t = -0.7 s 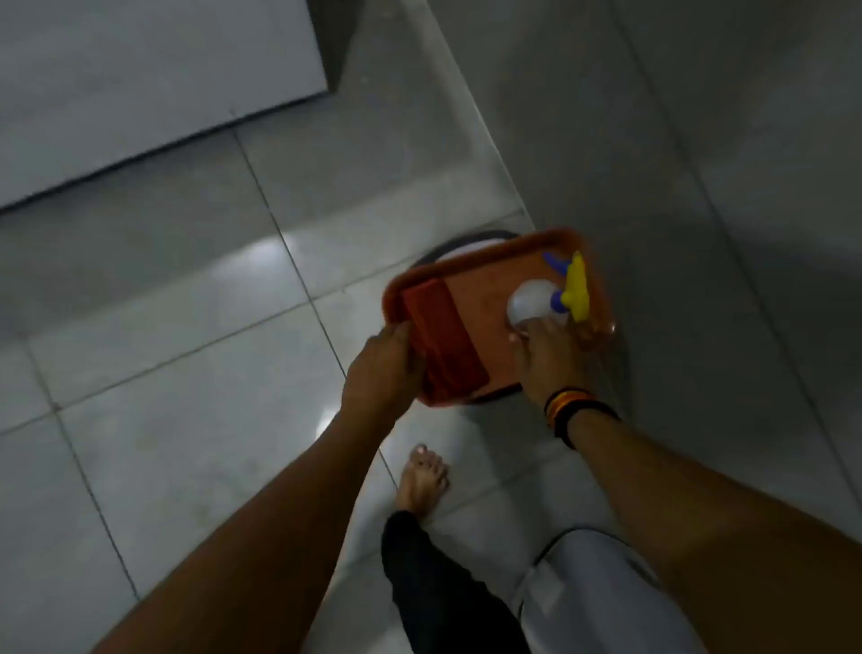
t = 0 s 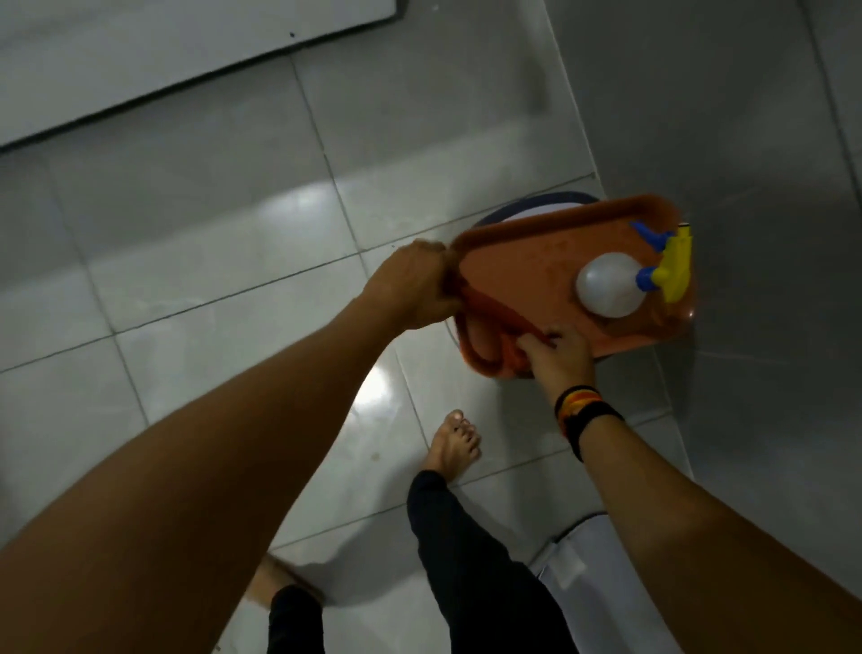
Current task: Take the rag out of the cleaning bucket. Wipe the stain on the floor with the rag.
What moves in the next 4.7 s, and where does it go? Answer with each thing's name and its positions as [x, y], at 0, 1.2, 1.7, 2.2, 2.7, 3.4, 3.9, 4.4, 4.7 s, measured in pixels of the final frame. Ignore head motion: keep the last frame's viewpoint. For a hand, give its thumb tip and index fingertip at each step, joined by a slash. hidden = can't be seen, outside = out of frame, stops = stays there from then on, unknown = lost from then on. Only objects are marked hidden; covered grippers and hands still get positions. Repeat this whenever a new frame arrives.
red folded rag: [496, 324] [298, 445] [342, 438] [322, 471] [245, 474] [246, 436] [188, 439] [171, 468] [257, 413]
left hand: [466, 300]/[453, 282] [283, 518]/[212, 512] [271, 529]/[210, 511] [266, 529]/[211, 511] [265, 509]/[197, 508] [240, 471]/[167, 470] [237, 470]/[167, 470] [249, 514]/[191, 495] [260, 505]/[190, 487]
right hand: [518, 338]/[530, 334] [283, 453]/[303, 425] [334, 442]/[356, 418] [328, 484]/[322, 456] [267, 489]/[248, 469] [263, 450]/[248, 427] [213, 450]/[194, 431] [197, 480]/[175, 468] [261, 427]/[259, 397]

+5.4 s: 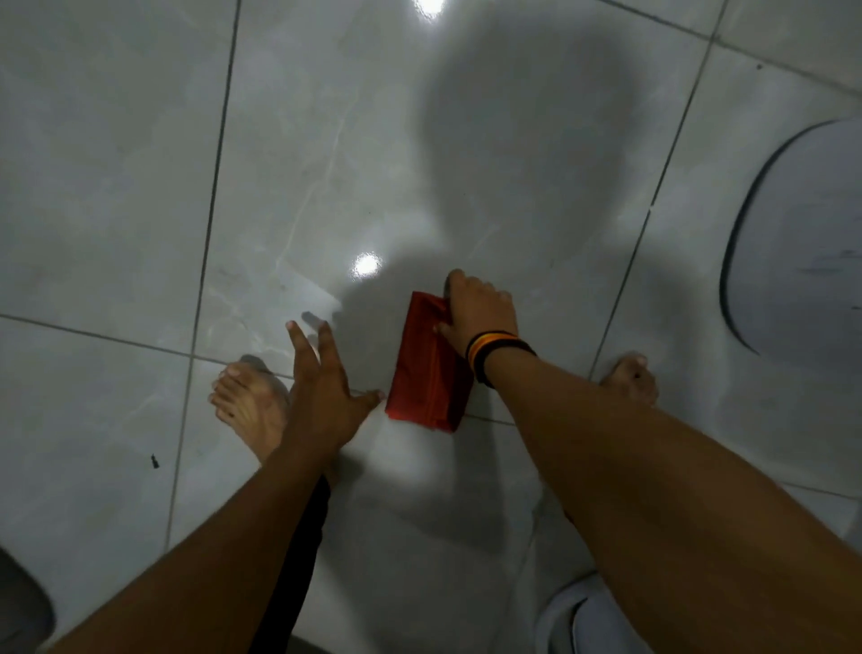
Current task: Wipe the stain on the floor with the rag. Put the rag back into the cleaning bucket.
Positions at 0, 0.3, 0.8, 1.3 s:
red folded rag: [431, 361] [434, 369] outside outside
left hand: [390, 392]/[320, 318] [405, 375]/[368, 292] [769, 305]/[714, 294] outside
right hand: [439, 322]/[457, 292] [453, 340]/[459, 325] outside outside

